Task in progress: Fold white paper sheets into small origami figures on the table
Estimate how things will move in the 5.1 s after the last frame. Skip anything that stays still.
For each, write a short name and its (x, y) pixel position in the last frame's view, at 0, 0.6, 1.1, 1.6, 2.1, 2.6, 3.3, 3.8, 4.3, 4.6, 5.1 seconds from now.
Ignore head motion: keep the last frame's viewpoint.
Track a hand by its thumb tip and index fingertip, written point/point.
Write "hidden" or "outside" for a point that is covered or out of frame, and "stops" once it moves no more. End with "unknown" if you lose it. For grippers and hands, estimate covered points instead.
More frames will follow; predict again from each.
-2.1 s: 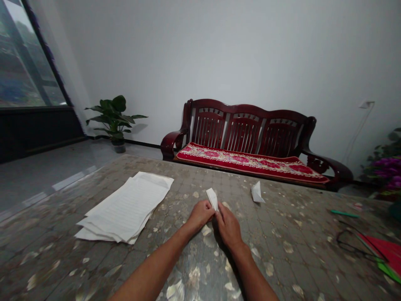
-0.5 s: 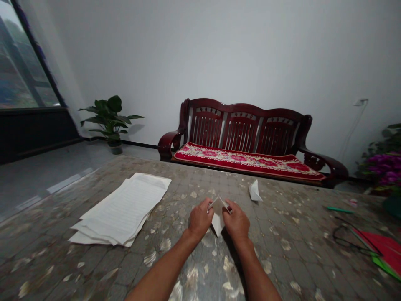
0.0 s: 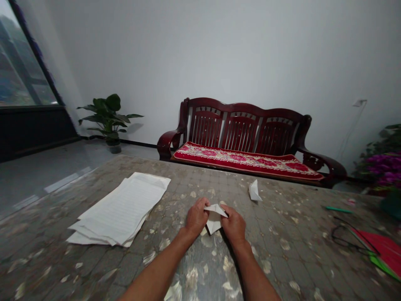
folded white origami paper: (215, 217) (216, 215) (216, 213) (217, 213) (218, 213) (219, 215) (221, 214) (219, 214) (217, 211) (217, 211) (216, 208)
left hand: (204, 210)/(209, 208) (210, 210)/(212, 211) (213, 211)/(212, 211) (212, 211)/(214, 210) (213, 222)/(217, 223) (211, 225)/(216, 222) (212, 217)/(214, 213) (211, 214)/(216, 212) (226, 236)/(230, 224) (225, 243)/(226, 222) (219, 223)/(221, 215)
right hand: (225, 216)/(219, 206) (226, 215)/(222, 205) (225, 216)/(222, 204) (226, 213)/(222, 207) (226, 213)/(223, 209) (231, 217)/(224, 209) (238, 217)/(233, 217) (236, 220)/(227, 215) (234, 220)/(227, 216) (236, 219)/(228, 216) (227, 218)/(219, 214)

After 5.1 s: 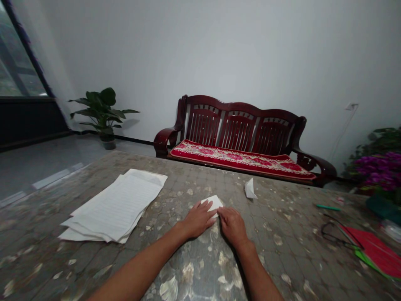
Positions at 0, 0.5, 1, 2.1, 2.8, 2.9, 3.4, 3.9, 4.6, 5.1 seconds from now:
folded white origami paper: (212, 205) (216, 201) (211, 204) (210, 208) (212, 209) (213, 209) (214, 208) (214, 197) (212, 213) (210, 214)
left hand: (215, 220)/(217, 211) (210, 210)/(212, 198) (211, 210)/(212, 199) (203, 206)/(204, 197) (214, 224)/(213, 206) (213, 226)/(213, 208) (209, 233)/(212, 213) (203, 221)/(208, 206) (212, 237)/(215, 216) (206, 246)/(214, 224)
right hand: (223, 215)/(216, 211) (212, 212)/(210, 200) (213, 204)/(211, 196) (221, 200)/(225, 192) (216, 200)/(219, 191) (218, 198)/(220, 189) (224, 200)/(226, 204) (224, 204)/(222, 204) (221, 218)/(214, 210) (215, 213)/(214, 201)

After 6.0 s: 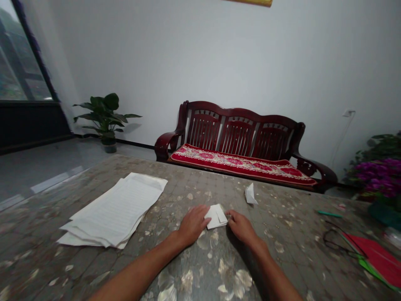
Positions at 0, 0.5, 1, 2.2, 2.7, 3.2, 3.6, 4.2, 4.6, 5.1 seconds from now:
left hand: (208, 219)/(210, 209) (209, 233)/(213, 208) (208, 226)/(210, 214) (195, 213)/(198, 212) (201, 213)/(199, 215) (201, 209)/(198, 212) (201, 210)/(198, 211) (202, 209)/(198, 209) (203, 209)/(204, 205) (211, 228)/(218, 216)
right hand: (232, 220)/(225, 216) (229, 223)/(220, 212) (221, 221)/(215, 216) (224, 214)/(225, 220) (224, 214)/(225, 220) (224, 212)/(225, 218) (225, 213)/(226, 218) (225, 213)/(226, 217) (227, 213)/(228, 215) (227, 212)/(228, 214)

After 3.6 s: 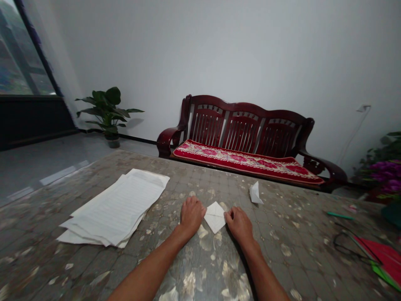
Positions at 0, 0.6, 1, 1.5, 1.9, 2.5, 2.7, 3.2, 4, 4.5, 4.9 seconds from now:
folded white origami paper: (215, 217) (215, 217) (215, 216) (219, 217) (217, 215) (215, 218) (215, 217) (215, 216) (220, 219) (223, 221) (216, 198)
left hand: (204, 208)/(201, 210) (204, 208)/(200, 207) (206, 207)/(206, 204) (214, 228)/(221, 215) (218, 230)/(221, 215) (217, 239)/(217, 218) (210, 245)/(213, 222) (208, 236)/(210, 226) (213, 215)/(217, 203) (215, 224)/(212, 217) (215, 204)/(212, 206)
right hand: (228, 212)/(230, 218) (229, 213)/(229, 216) (231, 213)/(232, 215) (231, 211)/(232, 213) (220, 221)/(216, 208) (215, 211)/(212, 201) (217, 213)/(215, 201) (223, 207)/(224, 197) (225, 206)/(226, 196) (232, 199)/(229, 195) (234, 205)/(230, 198)

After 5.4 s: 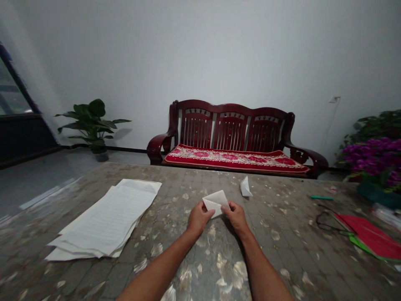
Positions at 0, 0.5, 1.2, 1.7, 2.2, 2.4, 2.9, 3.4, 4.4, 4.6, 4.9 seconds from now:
folded white origami paper: (216, 203) (215, 207) (209, 211) stops
left hand: (212, 211)/(209, 205) (207, 204)/(207, 206) (203, 221)/(205, 218) (199, 214)/(197, 218) (197, 212)/(194, 216) (198, 212)/(194, 216) (198, 212)/(193, 215) (199, 212)/(193, 214) (202, 224)/(211, 214) (207, 227)/(211, 212) (208, 227)/(212, 209)
right hand: (222, 206)/(220, 205) (222, 208)/(218, 209) (219, 216)/(213, 216) (217, 211)/(218, 216) (217, 209)/(220, 215) (217, 209)/(220, 214) (219, 209)/(220, 214) (220, 210)/(219, 213) (223, 209)/(224, 207) (219, 208)/(216, 205) (205, 217)/(205, 205)

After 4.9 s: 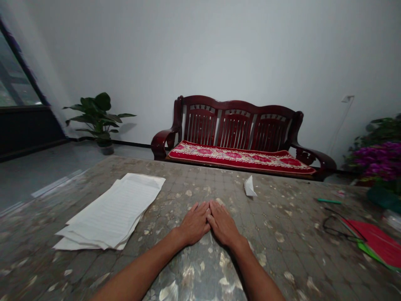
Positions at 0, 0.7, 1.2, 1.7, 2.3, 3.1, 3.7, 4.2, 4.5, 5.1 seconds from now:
folded white origami paper: (212, 208) (207, 209) (217, 210) (217, 207) (217, 209) (218, 208) (218, 206) (219, 204) (217, 198) (218, 204)
left hand: (211, 225)/(215, 207) (203, 229)/(204, 212) (216, 220)/(217, 205) (217, 226)/(217, 209) (212, 224)/(213, 209) (219, 222)/(219, 204) (216, 221)/(214, 194) (217, 209)/(214, 193) (213, 197)/(207, 191) (216, 204)/(214, 195)
right hand: (208, 215)/(208, 203) (210, 213)/(211, 200) (217, 214)/(216, 202) (219, 214)/(220, 201) (228, 212)/(228, 201) (222, 213)/(214, 214) (234, 210)/(225, 204) (231, 207)/(228, 200) (228, 201)/(228, 192) (221, 205)/(219, 196)

